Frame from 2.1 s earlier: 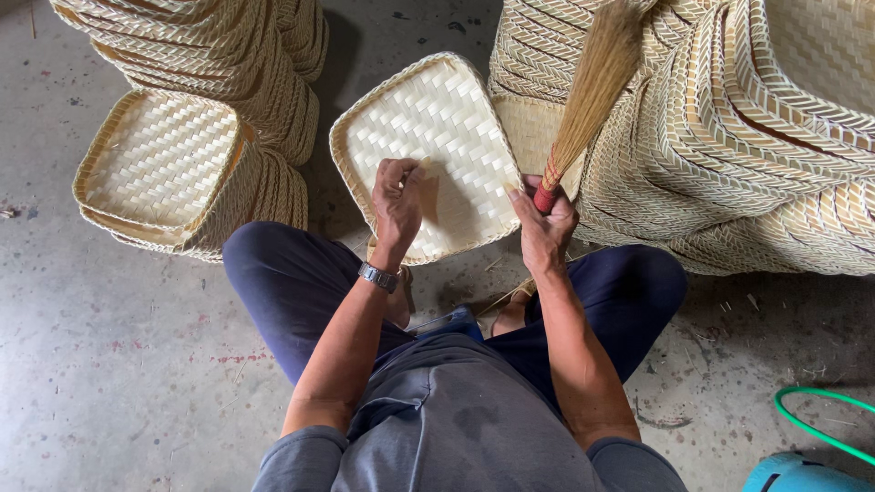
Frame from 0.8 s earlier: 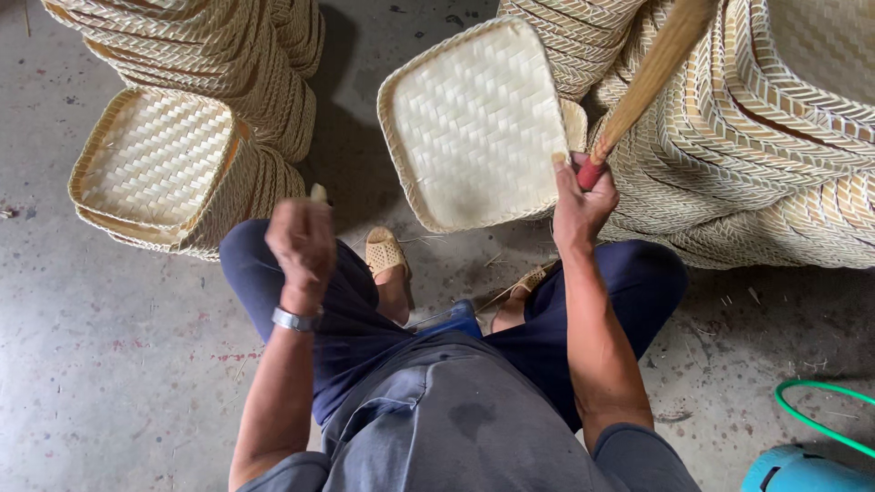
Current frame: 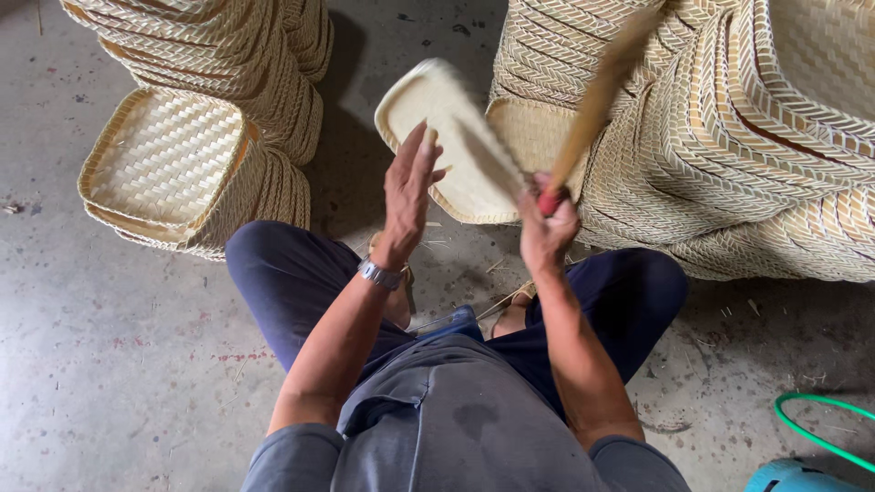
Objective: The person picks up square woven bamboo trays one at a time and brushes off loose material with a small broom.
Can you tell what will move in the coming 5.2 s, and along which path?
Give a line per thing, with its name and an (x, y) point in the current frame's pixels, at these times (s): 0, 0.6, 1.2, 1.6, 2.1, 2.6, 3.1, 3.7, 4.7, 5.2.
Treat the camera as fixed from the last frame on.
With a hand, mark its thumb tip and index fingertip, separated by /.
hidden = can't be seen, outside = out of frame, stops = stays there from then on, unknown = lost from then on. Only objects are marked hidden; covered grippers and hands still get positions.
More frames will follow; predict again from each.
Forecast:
small straw broom with red handle: (593, 109) (523, 118) (389, 189) (510, 148) (509, 92) (588, 87) (517, 158) (518, 157) (508, 161) (487, 175)
square woven bamboo tray: (448, 142) (424, 184) (414, 162) (383, 127) (402, 119) (420, 135) (531, 146) (539, 149) stops
left hand: (426, 150)/(420, 125) (394, 176)/(395, 156) (380, 172)/(383, 167) (344, 140)/(344, 126) (327, 130)/(328, 110) (432, 168)/(439, 160) (523, 226)/(531, 210) (481, 173)/(468, 164) (446, 160)/(444, 149) (138, 212)/(112, 220)
right hand: (524, 188)/(526, 185) (534, 192)/(538, 173) (479, 225)/(455, 221) (521, 188)/(511, 192) (525, 155)/(524, 155) (591, 163)/(575, 156) (548, 225)/(560, 205) (543, 225)/(556, 203) (533, 225)/(544, 205) (515, 224)/(525, 207)

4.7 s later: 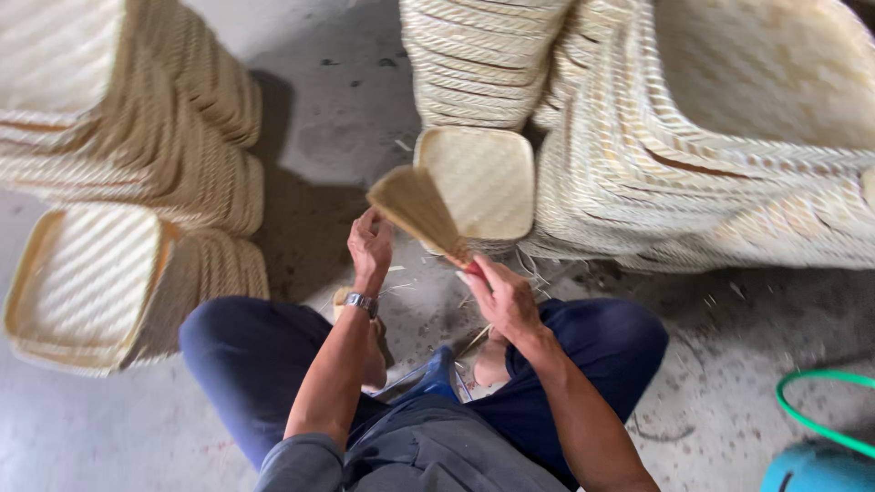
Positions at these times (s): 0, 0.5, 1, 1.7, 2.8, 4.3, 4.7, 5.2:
small straw broom with red handle: (427, 219) (412, 234) (406, 244) (408, 243) (244, 251) (363, 274) (442, 123) (405, 165)
square woven bamboo tray: (85, 277) (85, 277) (115, 278) (81, 286) (278, 220) (316, 210) (348, 228) (354, 228)
left hand: (379, 217)/(376, 205) (72, 350)/(46, 366) (123, 341)/(111, 350) (56, 359)/(44, 358) (231, 289)/(215, 272) (241, 268)/(233, 246) (238, 271)/(238, 250) (334, 229)/(331, 216)
right hand: (467, 278)/(474, 256) (450, 280)/(457, 259) (443, 282)/(453, 263) (441, 282)/(451, 260) (316, 270)/(306, 253) (422, 264)/(419, 257) (436, 213)/(446, 206) (396, 250)/(404, 247)

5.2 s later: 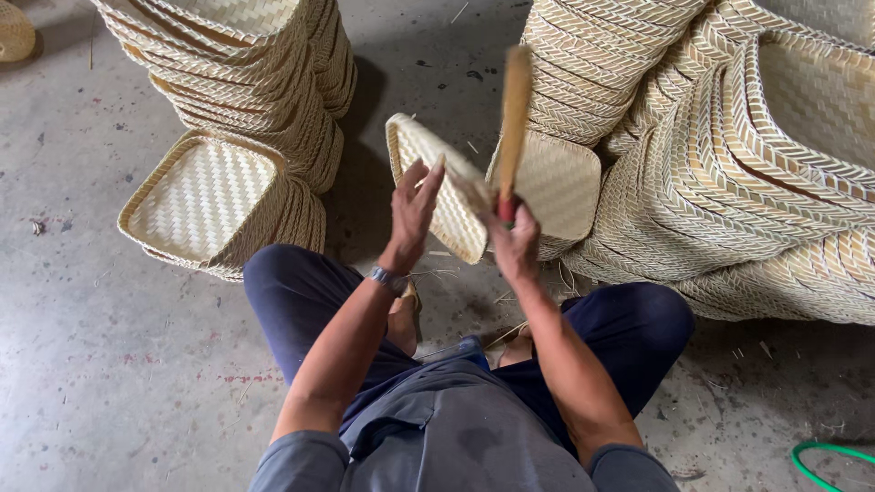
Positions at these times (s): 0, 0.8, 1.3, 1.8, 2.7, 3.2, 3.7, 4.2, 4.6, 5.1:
small straw broom with red handle: (513, 134) (511, 175) (434, 232) (415, 196) (522, 189) (520, 183) (510, 178) (513, 160) (516, 157) (521, 157)
square woven bamboo tray: (440, 186) (410, 184) (396, 148) (371, 126) (541, 182) (537, 178) (541, 175) (546, 170) stops
left hand: (437, 173)/(429, 167) (380, 201)/(388, 179) (346, 173)/(352, 160) (371, 169)/(370, 147) (506, 241)/(521, 235) (507, 236)/(517, 227) (507, 214)/(503, 195) (555, 182)/(562, 154) (552, 178)/(560, 157) (553, 176)/(552, 162)
right hand: (482, 207)/(488, 207) (520, 209)/(517, 207) (488, 233)/(479, 233) (472, 238)/(459, 228) (545, 255)/(562, 238) (541, 251)/(559, 232) (534, 246)/(549, 226) (544, 237)/(565, 213) (545, 240)/(568, 209) (548, 235)/(570, 208)

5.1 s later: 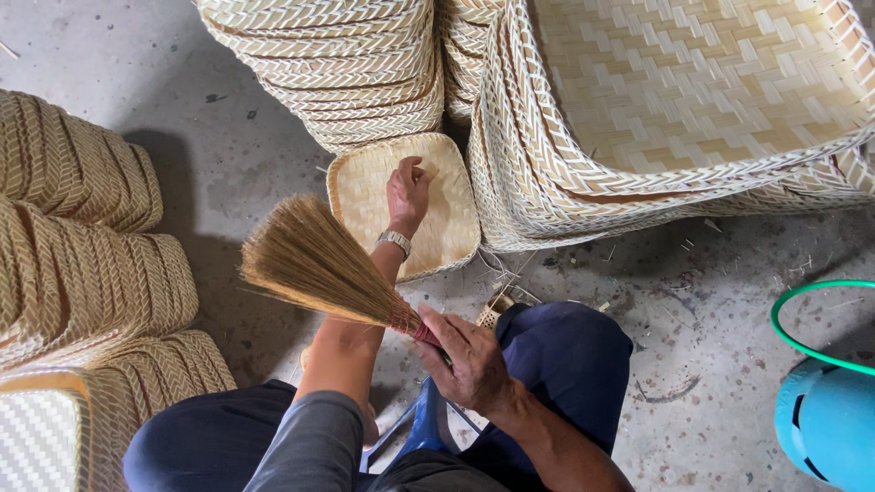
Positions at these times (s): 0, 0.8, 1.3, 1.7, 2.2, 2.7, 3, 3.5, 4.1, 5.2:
small straw broom with red handle: (332, 273) (319, 314) (372, 343) (371, 342) (373, 344) (379, 285) (175, 357) (197, 371) (279, 242) (356, 182)
square woven bamboo tray: (36, 437) (36, 437) (36, 437) (30, 445) (2, 479) outside (185, 319) (220, 299) (190, 295) (295, 315)
left hand: (429, 175)/(419, 160) (190, 319)/(138, 312) outside outside outside outside (141, 426)/(117, 405) (174, 395)/(152, 372) (149, 406)/(123, 380) (220, 353)/(211, 323)
right hand: (418, 346)/(425, 305) (395, 351)/(395, 330) (410, 354)/(419, 343) (415, 354)/(423, 343) (416, 355)/(423, 343) (418, 317)/(419, 300) (302, 407)/(299, 377) (291, 368)/(285, 337) (347, 290)/(358, 280) (339, 313)/(355, 288)

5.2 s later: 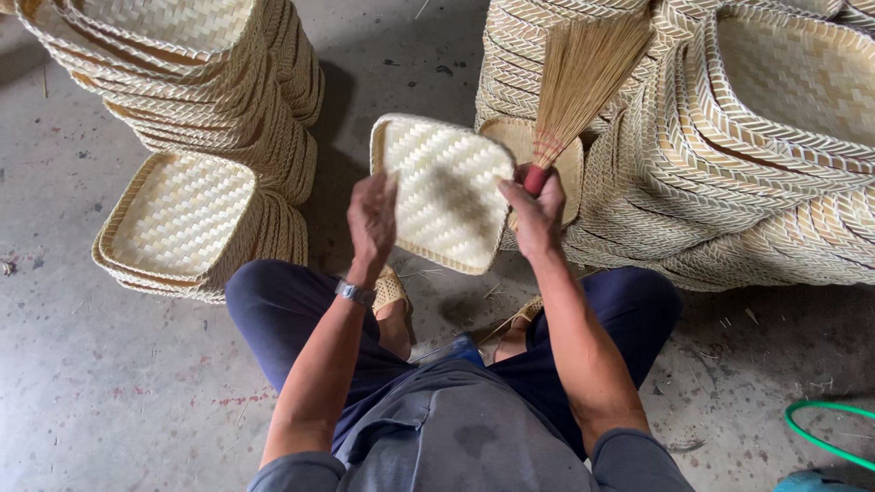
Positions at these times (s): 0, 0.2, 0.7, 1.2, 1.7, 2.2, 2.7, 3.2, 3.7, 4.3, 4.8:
small straw broom with red handle: (574, 96) (520, 135) (466, 160) (501, 208) (480, 143) (545, 100) (526, 158) (503, 171) (506, 167) (503, 167) (511, 167)
square woven bamboo tray: (443, 193) (431, 201) (424, 177) (406, 165) (390, 163) (359, 166) (412, 156) (528, 170) stops
left hand: (391, 186)/(384, 172) (433, 160)/(425, 164) (412, 195)/(406, 178) (357, 184)/(357, 168) (339, 181)/(340, 168) (324, 187)/(324, 174) (401, 192)/(402, 179) (494, 230)/(507, 223) (512, 239)/(515, 227) (506, 241)/(513, 225) (463, 209)/(469, 191)
right hand: (502, 184)/(518, 174) (466, 214)/(484, 200) (520, 205)/(514, 192) (516, 222)/(516, 222) (512, 200)/(506, 194) (515, 198)/(523, 170) (536, 227)/(547, 201) (541, 242)/(553, 216) (541, 244)/(551, 215) (536, 243)/(546, 212) (533, 241)/(542, 213)

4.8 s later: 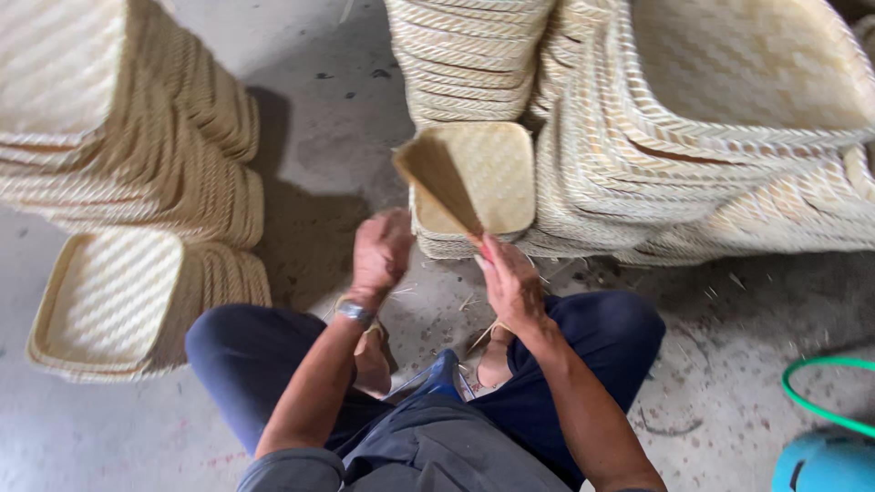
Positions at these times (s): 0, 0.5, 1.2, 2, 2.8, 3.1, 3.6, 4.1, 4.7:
small straw broom with red handle: (443, 189) (425, 209) (428, 215) (307, 195) (331, 254) (336, 275) (327, 301) (468, 106) (312, 223)
square woven bamboo tray: (107, 297) (107, 297) (110, 297) (262, 226) (321, 204) (300, 193) (314, 202) (368, 227) (338, 262)
left hand: (406, 237)/(408, 217) (118, 325)/(82, 343) (106, 346)/(101, 353) (193, 287)/(179, 266) (257, 246)/(246, 224) (264, 245)/(248, 224) (269, 249)/(257, 230) (284, 250)/(283, 230) (336, 232)/(336, 221)
right hand: (483, 263)/(485, 234) (464, 265)/(465, 241) (465, 264)/(468, 239) (398, 255)/(390, 232) (396, 249)/(390, 241) (387, 284)/(382, 278) (381, 302)/(380, 291) (448, 201)/(464, 188) (373, 285)/(385, 265)

